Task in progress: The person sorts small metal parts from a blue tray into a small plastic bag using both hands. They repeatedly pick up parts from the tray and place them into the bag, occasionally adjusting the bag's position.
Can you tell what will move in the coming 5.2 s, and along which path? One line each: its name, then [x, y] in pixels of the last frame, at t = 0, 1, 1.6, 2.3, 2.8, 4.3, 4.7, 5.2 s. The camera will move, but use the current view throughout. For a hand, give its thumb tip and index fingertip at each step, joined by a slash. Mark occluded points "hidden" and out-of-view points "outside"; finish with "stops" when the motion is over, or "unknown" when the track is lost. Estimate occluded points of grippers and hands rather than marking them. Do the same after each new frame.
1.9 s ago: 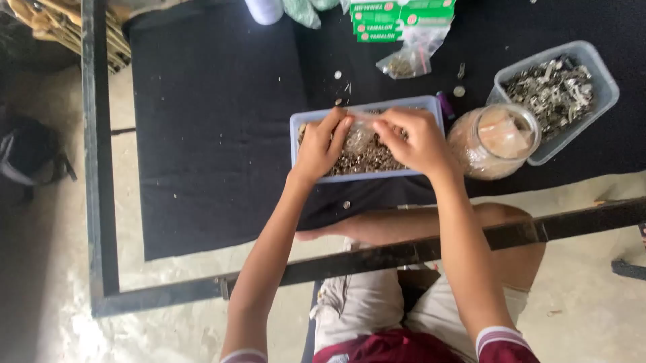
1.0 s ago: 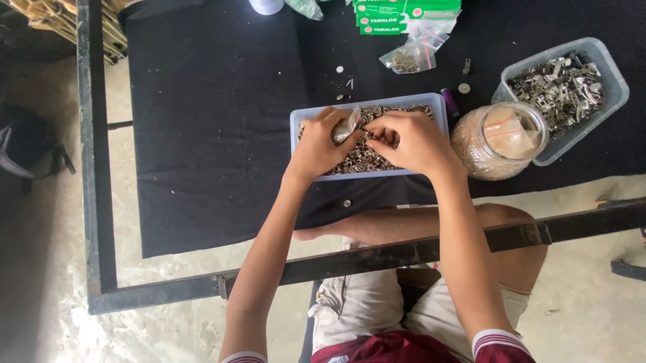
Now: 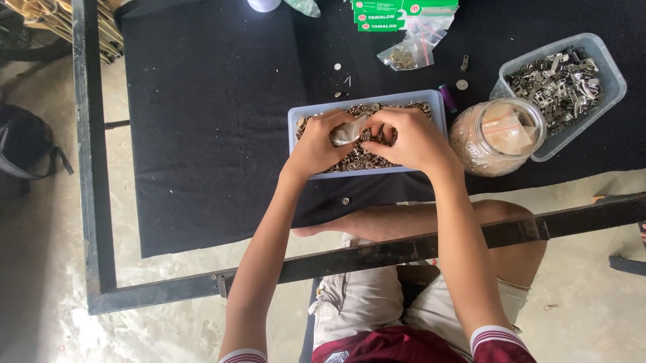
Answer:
left hand: [354, 143]/[360, 127] [354, 138]/[354, 124] [348, 131]/[353, 114] [348, 140]/[363, 116] [346, 142]/[361, 124] [363, 138]/[367, 123] [360, 134]/[368, 121] [356, 132]/[366, 117]
right hand: [368, 147]/[366, 130] [375, 130]/[367, 126] [380, 115]/[386, 111] [389, 125]/[381, 120] [376, 129]/[371, 119] [367, 129]/[364, 132] [367, 136]/[367, 128] [368, 133]/[371, 123]

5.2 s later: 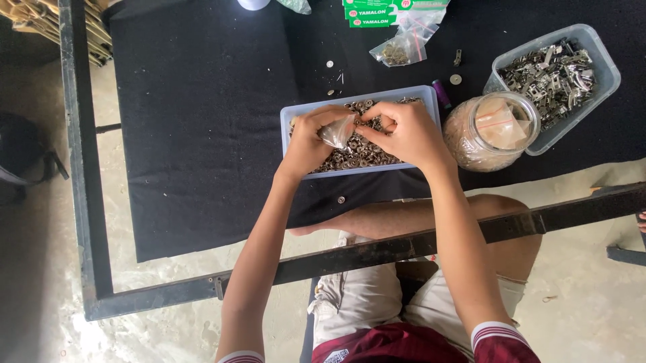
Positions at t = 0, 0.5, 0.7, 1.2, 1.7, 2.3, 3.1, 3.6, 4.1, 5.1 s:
small clear plastic zip bag: [337, 132] [333, 131] [332, 131] [331, 129] [337, 135] [343, 122] [343, 122] [313, 102] [326, 117] [325, 120]
left hand: [349, 130]/[358, 116] [355, 132]/[358, 118] [354, 132]/[353, 115] [356, 128]/[356, 115] [359, 139]/[354, 124] [366, 143]/[351, 104] [364, 139]/[352, 104] [302, 98]/[320, 85] [339, 115]/[341, 111] [343, 118]/[336, 111]
right hand: [361, 131]/[363, 121] [362, 134]/[356, 116] [363, 133]/[356, 120] [366, 128]/[358, 117] [366, 128]/[360, 122] [402, 110]/[384, 91] [367, 114]/[362, 93] [367, 120]/[361, 114] [380, 116]/[364, 111] [359, 142]/[358, 124]

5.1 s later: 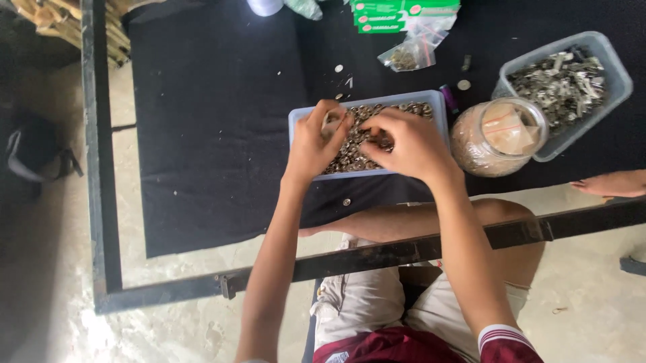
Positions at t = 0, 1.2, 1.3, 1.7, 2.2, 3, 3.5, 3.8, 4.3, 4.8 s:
small clear plastic zip bag: [332, 123] [335, 139] [336, 139] [332, 152] [330, 149] [326, 150] [325, 143] [332, 147] [337, 153] [340, 143]
left hand: [350, 121]/[343, 114] [350, 142]/[349, 128] [351, 142]/[349, 127] [361, 145]/[351, 142] [356, 147]/[357, 136] [352, 145]/[355, 134] [345, 137]/[351, 135] [354, 152]/[357, 130] [364, 166]/[357, 144] [364, 155]/[350, 136]
right hand: [365, 145]/[364, 127] [363, 140]/[360, 131] [366, 140]/[363, 131] [361, 143]/[358, 136] [355, 146]/[357, 143] [354, 149]/[355, 145] [354, 144]/[346, 133] [358, 138]/[354, 137] [355, 148]/[352, 148] [359, 139]/[356, 137]

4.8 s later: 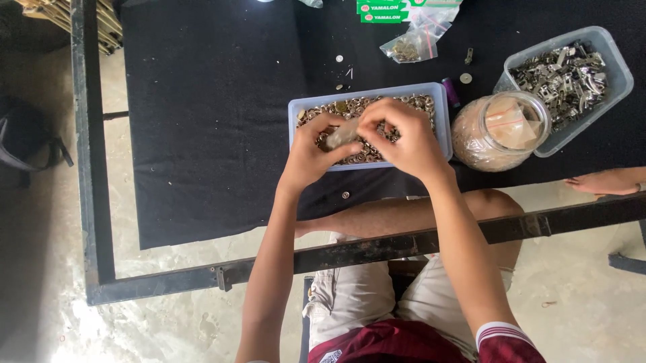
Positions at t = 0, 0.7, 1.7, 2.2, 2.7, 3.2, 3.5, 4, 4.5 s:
small clear plastic zip bag: [341, 134] [332, 117] [331, 123] [324, 118] [334, 128] [333, 127] [340, 134] [334, 129] [336, 135]
left hand: [365, 147]/[351, 127] [340, 123]/[342, 127] [342, 130]/[334, 119] [328, 122]/[333, 113] [336, 131]/[345, 126] [345, 132]/[344, 129] [347, 145]/[347, 135] [339, 131]/[344, 119] [347, 147]/[342, 142]
right hand: [361, 130]/[358, 128] [350, 146]/[360, 122] [363, 135]/[354, 122] [350, 156]/[354, 126] [366, 129]/[359, 120] [360, 139]/[361, 130] [372, 130]/[366, 129] [359, 145]/[360, 133] [359, 143]/[360, 137]

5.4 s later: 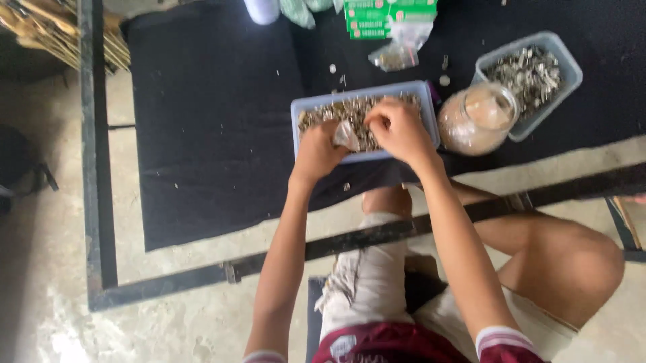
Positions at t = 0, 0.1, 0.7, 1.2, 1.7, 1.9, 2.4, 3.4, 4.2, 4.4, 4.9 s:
small clear plastic zip bag: [345, 136] [347, 134] [348, 133] [343, 125] [336, 124] [338, 124] [349, 127] [363, 111] [329, 126] [321, 141] [328, 150]
blue tray of small round metal parts: [364, 124] [364, 124] [364, 124] [364, 124] [364, 124] [364, 124] [364, 124] [364, 124] [368, 121] [369, 121] [373, 139]
left hand: [349, 143]/[351, 127] [344, 141]/[347, 124] [346, 141]/[343, 122] [342, 132]/[337, 113] [340, 128]/[335, 114] [348, 127]/[348, 121] [361, 126]/[365, 119] [386, 119]/[372, 99] [349, 123]/[321, 116] [337, 139]/[325, 134] [345, 143]/[344, 143]
right hand: [376, 116]/[365, 121] [379, 116]/[367, 121] [379, 115]/[371, 118] [374, 115]/[369, 118] [373, 119]/[371, 122] [377, 120]/[370, 118] [386, 104]/[381, 93] [385, 101]/[388, 91] [387, 153]/[393, 147] [385, 156]/[392, 148] [387, 175]/[396, 164]

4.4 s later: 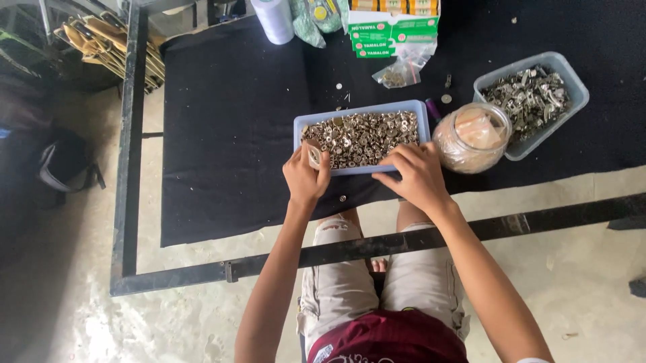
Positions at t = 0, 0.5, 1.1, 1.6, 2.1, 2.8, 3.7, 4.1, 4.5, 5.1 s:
small clear plastic zip bag: [314, 156] [315, 165] [322, 146] [323, 147] [336, 149] [338, 152] [335, 152] [338, 155] [346, 150] [325, 145]
blue tray of small round metal parts: [362, 139] [361, 156] stops
left hand: [328, 155]/[320, 150] [330, 159]/[331, 159] [332, 139]/[329, 153] [311, 134]/[335, 124] [350, 156]/[343, 136] [353, 165]/[349, 130] [348, 163]/[345, 134] [349, 167]/[349, 137] [350, 159]/[353, 137] [326, 151]/[330, 129]
right hand: [375, 172]/[381, 165] [372, 191]/[382, 181] [375, 157]/[374, 153] [361, 168]/[365, 158] [361, 163]/[361, 152] [367, 157]/[362, 154] [379, 149]/[369, 146] [374, 151]/[370, 146] [379, 146]/[367, 139] [376, 143]/[371, 137]

